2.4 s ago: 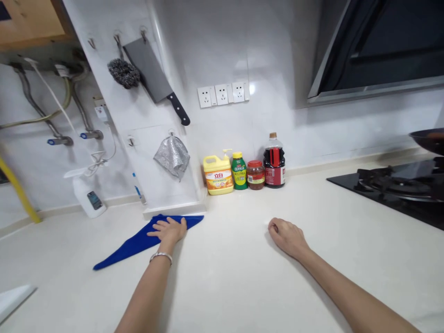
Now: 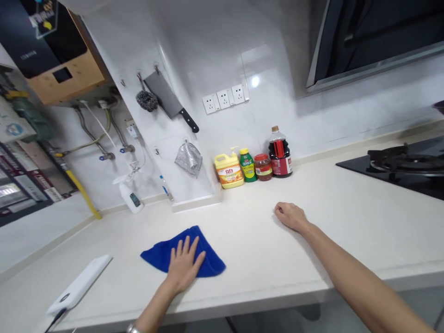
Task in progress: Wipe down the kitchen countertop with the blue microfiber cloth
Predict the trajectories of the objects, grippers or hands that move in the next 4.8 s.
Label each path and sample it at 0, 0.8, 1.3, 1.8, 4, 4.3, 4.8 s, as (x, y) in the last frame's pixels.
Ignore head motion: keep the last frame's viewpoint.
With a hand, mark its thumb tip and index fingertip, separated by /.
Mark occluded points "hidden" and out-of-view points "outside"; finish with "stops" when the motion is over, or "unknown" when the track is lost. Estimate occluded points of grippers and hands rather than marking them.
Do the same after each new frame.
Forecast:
blue microfiber cloth: (185, 254) (180, 247) (158, 235) (152, 230) (159, 221) (153, 234) (171, 256)
left hand: (204, 253)/(197, 239) (188, 240)/(193, 233) (169, 229)/(169, 223) (165, 223)/(164, 218) (166, 225)/(154, 217) (168, 236)/(164, 228) (194, 258)/(181, 244)

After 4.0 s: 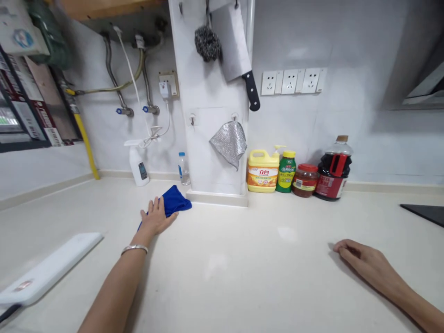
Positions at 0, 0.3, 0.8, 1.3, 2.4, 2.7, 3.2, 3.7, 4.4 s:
blue microfiber cloth: (169, 203) (160, 220) (185, 264) (282, 274) (245, 292) (175, 270) (183, 250) (219, 224) (236, 227)
left hand: (176, 211)/(163, 197) (179, 228)/(174, 215) (217, 277)/(197, 247) (336, 329)/(293, 269) (274, 277)/(258, 246) (203, 250)/(195, 231) (206, 226)/(188, 217) (236, 209)/(218, 203) (254, 213)/(242, 205)

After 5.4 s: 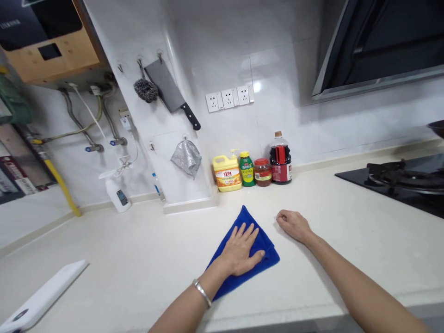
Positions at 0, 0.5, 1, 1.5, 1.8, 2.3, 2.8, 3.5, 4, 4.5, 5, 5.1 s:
blue microfiber cloth: (243, 252) (207, 267) (155, 266) (154, 267) (172, 265) (214, 272) (221, 283) (217, 277) (221, 278) (225, 280) (217, 283) (217, 283)
left hand: (266, 254)/(259, 230) (226, 264)/(224, 240) (170, 261)/(174, 243) (175, 265)/(172, 241) (192, 267)/(192, 240) (236, 296)/(242, 251) (250, 308)/(253, 259) (248, 288)/(247, 250) unknown

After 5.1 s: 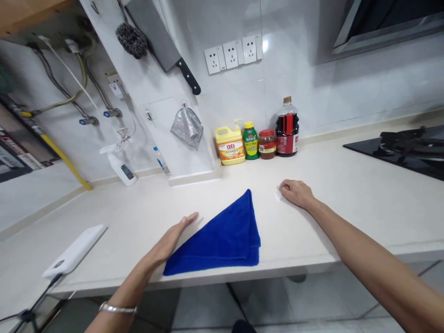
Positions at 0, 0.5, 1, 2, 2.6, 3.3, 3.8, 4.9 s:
blue microfiber cloth: (222, 240) (219, 239) (222, 230) (223, 193) (223, 188) (225, 195) (250, 220) (240, 224)
left hand: (189, 221)/(200, 215) (257, 227)/(253, 208) (258, 217)/(253, 201) (243, 174)/(236, 170) (239, 171)/(230, 168) (251, 180)/(245, 174) (285, 226)/(288, 208) (265, 222)/(273, 215)

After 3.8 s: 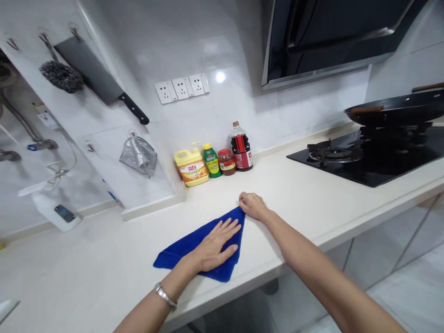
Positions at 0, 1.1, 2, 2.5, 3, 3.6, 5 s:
blue microfiber cloth: (210, 246) (200, 253) (205, 262) (205, 259) (206, 265) (206, 265) (287, 186)
left hand: (238, 246)/(242, 225) (218, 246)/(229, 236) (227, 265)/(242, 250) (239, 275)/(253, 254) (224, 252)/(233, 231) (166, 226)/(172, 221) (180, 233)/(188, 229)
right hand: (242, 201)/(239, 201) (243, 200)/(242, 201) (244, 200)/(241, 200) (244, 199)/(241, 200) (243, 200)/(241, 200) (243, 206)/(240, 204) (279, 189)/(283, 181)

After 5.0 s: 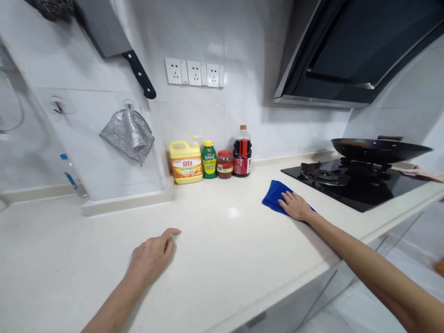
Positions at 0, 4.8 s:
blue microfiber cloth: (284, 200) (291, 183)
right hand: (279, 201)/(282, 194) (288, 183)/(289, 178)

